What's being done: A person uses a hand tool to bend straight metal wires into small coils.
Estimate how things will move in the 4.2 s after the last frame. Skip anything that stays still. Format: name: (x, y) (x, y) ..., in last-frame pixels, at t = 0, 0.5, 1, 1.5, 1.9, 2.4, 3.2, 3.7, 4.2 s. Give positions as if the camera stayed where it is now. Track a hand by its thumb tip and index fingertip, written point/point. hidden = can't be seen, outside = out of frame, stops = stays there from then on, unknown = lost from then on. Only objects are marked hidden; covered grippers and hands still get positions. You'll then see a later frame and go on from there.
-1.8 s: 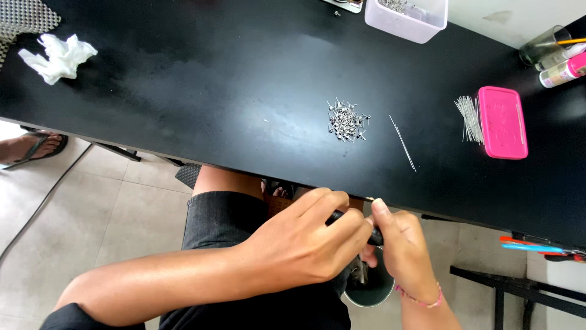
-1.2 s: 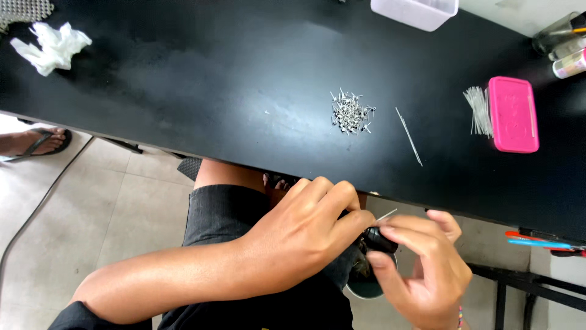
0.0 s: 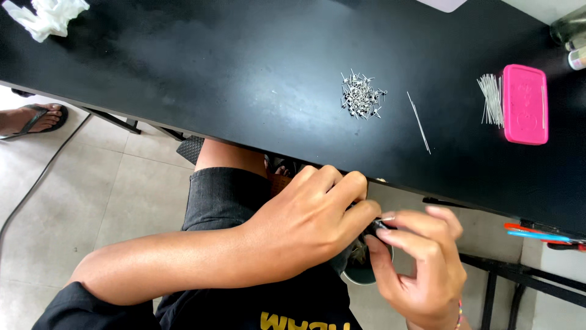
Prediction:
short black winding knob: (378, 228) (389, 248) (390, 240) (390, 247) (387, 239) (384, 228) (404, 237) (457, 204) (437, 145)
thin silver wire: (386, 219) (389, 220) (391, 222) (393, 223) hidden hidden hidden (362, 216) hidden
left hand: (354, 202)/(348, 218) (386, 222)/(365, 222) (361, 205)/(359, 218) (366, 207)/(353, 228) (370, 207)/(366, 210) (351, 200)/(357, 208) (387, 234)/(391, 222) (354, 222)/(358, 190) (355, 118)/(335, 84)
right hand: (373, 234)/(384, 230) (410, 227)/(383, 208) (407, 266)/(388, 202) (410, 222)/(383, 196) (383, 231)/(391, 190) (370, 234)/(389, 231) (431, 216)/(374, 183) (489, 206)/(480, 192) (424, 128)/(425, 135)

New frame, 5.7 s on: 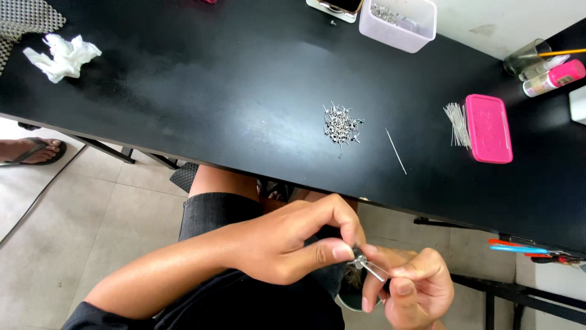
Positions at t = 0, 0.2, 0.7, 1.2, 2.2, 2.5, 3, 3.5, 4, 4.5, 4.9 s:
black-handled coiling tool with metal rod: (355, 257) (348, 251) (355, 226) (348, 231) (333, 206) (340, 219) (339, 219) (335, 219) (332, 215) (333, 219) (338, 222)
short black winding knob: (388, 287) (393, 269) (402, 232) (390, 243) (379, 235) (373, 243) (378, 259) (375, 256) (373, 254) (368, 248) (363, 244)
thin silver wire: (377, 267) (376, 270) (379, 204) (372, 207) (361, 253) (377, 222) (377, 231) (369, 253) (364, 248) (360, 245) (357, 242)
left hand: (346, 245)/(345, 240) (351, 265)/(368, 257) (352, 230)/(372, 223) (355, 240)/(362, 228) (354, 212)/(357, 213) (342, 213)/(348, 224) (356, 223)/(343, 240) (371, 239)/(349, 236) (358, 229)/(338, 239) (369, 234)/(348, 227) (342, 215)/(340, 232)
right hand: (404, 282)/(397, 278) (394, 285)/(391, 276) (400, 233)/(399, 218) (394, 245)/(389, 236) (378, 253)/(368, 208) (371, 251)/(381, 238) (396, 233)/(374, 214) (385, 258)/(365, 211) (390, 238)/(394, 206) (370, 245)/(372, 213) (360, 252)/(368, 248)

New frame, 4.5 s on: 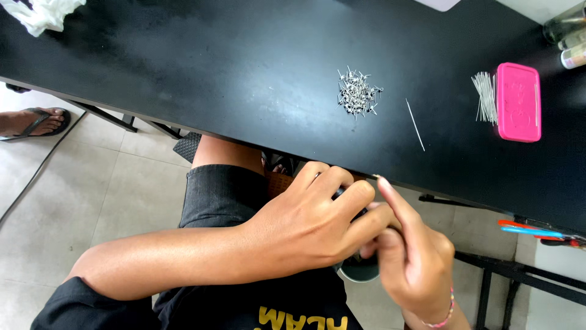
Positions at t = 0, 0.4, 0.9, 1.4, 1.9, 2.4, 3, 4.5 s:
black-handled coiling tool with metal rod: (346, 200) (352, 203) (346, 201) (353, 205) (350, 201) (345, 201) (341, 195) (367, 149)
short black winding knob: (381, 231) (376, 226) (381, 243) (389, 231) (387, 239) (400, 233) (435, 202) hidden
thin silver wire: (377, 231) (374, 227) (382, 223) (390, 219) (399, 215) (379, 208) (357, 200) hidden
thin silver wire: (415, 125) (415, 125) (415, 125) (415, 125) (415, 125) (415, 125) (415, 125) (387, 192)
left hand: (386, 218)/(362, 209) (356, 195)/(353, 214) (392, 227)/(361, 218) (357, 197)/(359, 210) (360, 198)/(352, 218) (386, 221)/(390, 213) (346, 202)/(349, 180) (370, 180)/(370, 184)
right hand: (384, 228)/(388, 193) (372, 235)/(381, 231) (406, 228)/(387, 198) (394, 248)/(384, 196) (405, 217)/(395, 187) (423, 206)/(370, 175) (446, 202)/(459, 192) (416, 208)/(405, 206)

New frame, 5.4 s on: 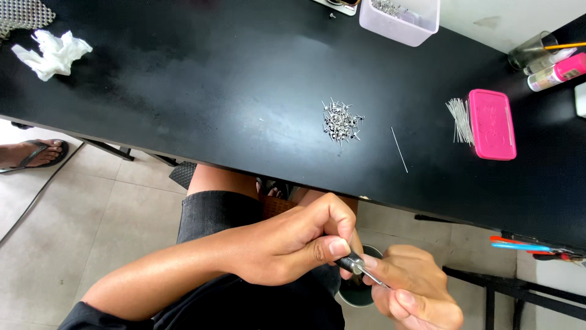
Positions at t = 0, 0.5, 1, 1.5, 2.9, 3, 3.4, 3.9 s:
black-handled coiling tool with metal rod: (348, 261) (349, 253) (352, 227) (349, 231) (344, 220) (343, 218) (340, 222) (337, 221)
short black winding knob: hidden (388, 277) (405, 235) (392, 244) (379, 245) (374, 246) (381, 259) (375, 258)
thin silver wire: (379, 282) (376, 271) (379, 203) (376, 207) (386, 220) (376, 230) (373, 246) (368, 267)
left hand: (343, 248)/(342, 244) (350, 266)/(373, 259) (351, 231)/(368, 222) (355, 241)/(366, 227) (355, 223)/(357, 227) (353, 222)/(354, 228) (382, 244)/(351, 237) (372, 234)/(345, 242)
right hand: (399, 296)/(399, 293) (390, 293)/(392, 288) (410, 236)/(398, 224) (396, 247)/(394, 239) (375, 252)/(381, 235) (366, 247)/(378, 244) (399, 233)/(375, 217) (387, 249)/(358, 208)

